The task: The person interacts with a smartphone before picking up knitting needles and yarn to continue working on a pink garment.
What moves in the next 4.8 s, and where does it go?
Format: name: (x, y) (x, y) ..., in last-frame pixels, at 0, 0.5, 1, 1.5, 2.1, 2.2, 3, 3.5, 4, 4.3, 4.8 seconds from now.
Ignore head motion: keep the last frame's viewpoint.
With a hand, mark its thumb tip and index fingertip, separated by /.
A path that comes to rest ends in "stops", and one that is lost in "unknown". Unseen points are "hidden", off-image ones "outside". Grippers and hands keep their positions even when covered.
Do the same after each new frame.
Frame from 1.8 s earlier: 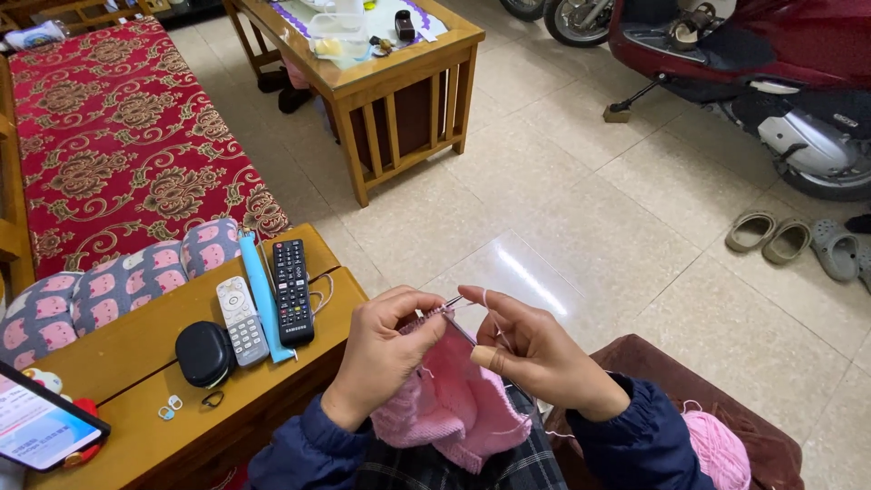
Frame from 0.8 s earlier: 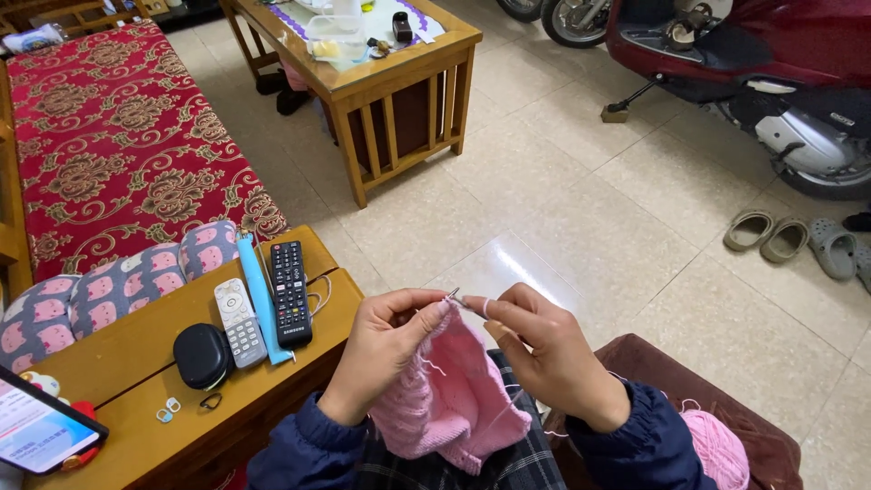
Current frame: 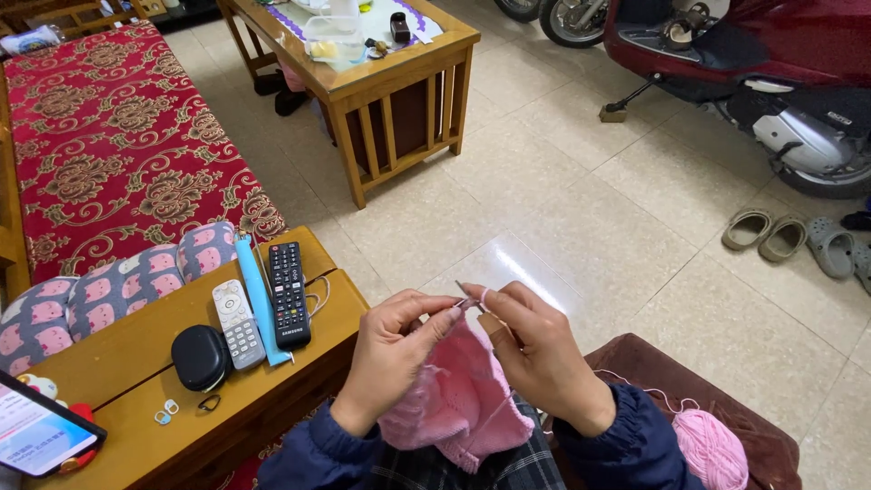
left hand: (458, 314)/(465, 303) (448, 306)/(454, 295) (473, 328)/(479, 324) (457, 318)/(468, 309) (449, 312)/(455, 302) (456, 319)/(462, 312) (456, 325)/(468, 310) (445, 313)/(452, 306) (453, 318)/(459, 296) (454, 321)/(464, 316) (450, 312)/(463, 296)
right hand: (486, 316)/(466, 284) (484, 322)/(461, 290) (468, 355)/(457, 290) (497, 322)/(468, 288) (500, 331)/(464, 294) (486, 332)/(466, 286) (495, 327)/(471, 290) (493, 333)/(465, 294) (483, 344)/(472, 286) (493, 326)/(468, 290) (476, 327)/(468, 275)

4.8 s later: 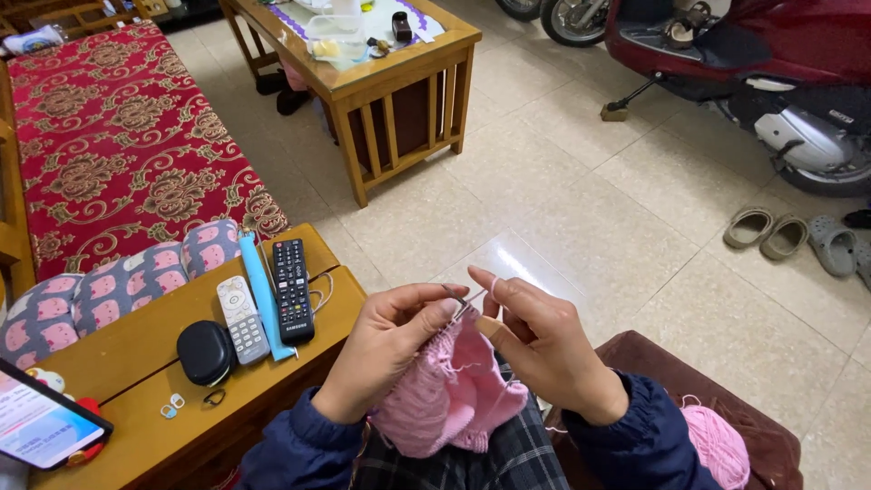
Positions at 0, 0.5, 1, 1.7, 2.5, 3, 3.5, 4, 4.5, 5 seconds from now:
pink knitting on needles: (444, 387) (447, 367) (466, 362) (449, 371) (449, 379) (450, 377) (449, 381) (448, 378) (448, 367) (450, 366)
left hand: (454, 307)/(467, 291) (438, 268)/(441, 271) (460, 286)/(465, 273) (455, 314)/(460, 305) (451, 337)/(466, 326) (449, 333)/(468, 315) (446, 339)/(469, 317) (453, 331)/(468, 318) (444, 311)/(455, 303) (450, 312)/(456, 305)
right hand: (479, 321)/(472, 271) (443, 345)/(461, 263) (497, 315)/(481, 257) (492, 325)/(498, 258) (498, 342)/(486, 291) (501, 337)/(506, 341) (504, 335)/(506, 275) (505, 339)/(475, 302) (499, 337)/(493, 299) (485, 346)/(476, 279)

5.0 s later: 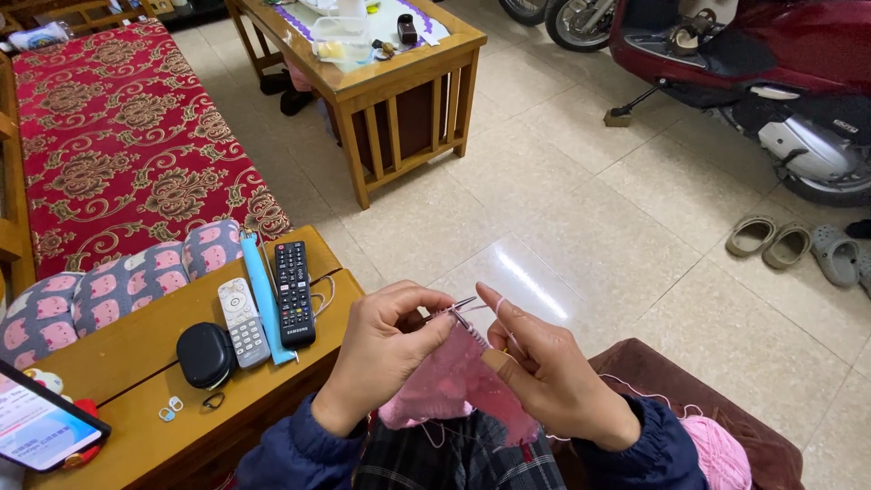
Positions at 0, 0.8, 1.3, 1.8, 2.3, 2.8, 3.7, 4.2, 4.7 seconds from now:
left hand: (453, 318)/(458, 311) (452, 323)/(460, 312) (436, 315)/(446, 303) (448, 326)/(454, 319) (446, 330)/(454, 326) (442, 324)/(454, 322) (442, 322)/(446, 313) (435, 319)/(442, 302) (433, 318)/(443, 303)
right hand: (487, 352)/(479, 285) (484, 336)/(463, 293) (491, 337)/(455, 306) (474, 344)/(472, 275) (474, 361)/(461, 287) (491, 336)/(456, 299) (480, 344)/(459, 292) (488, 343)/(458, 305) (494, 338)/(455, 301)

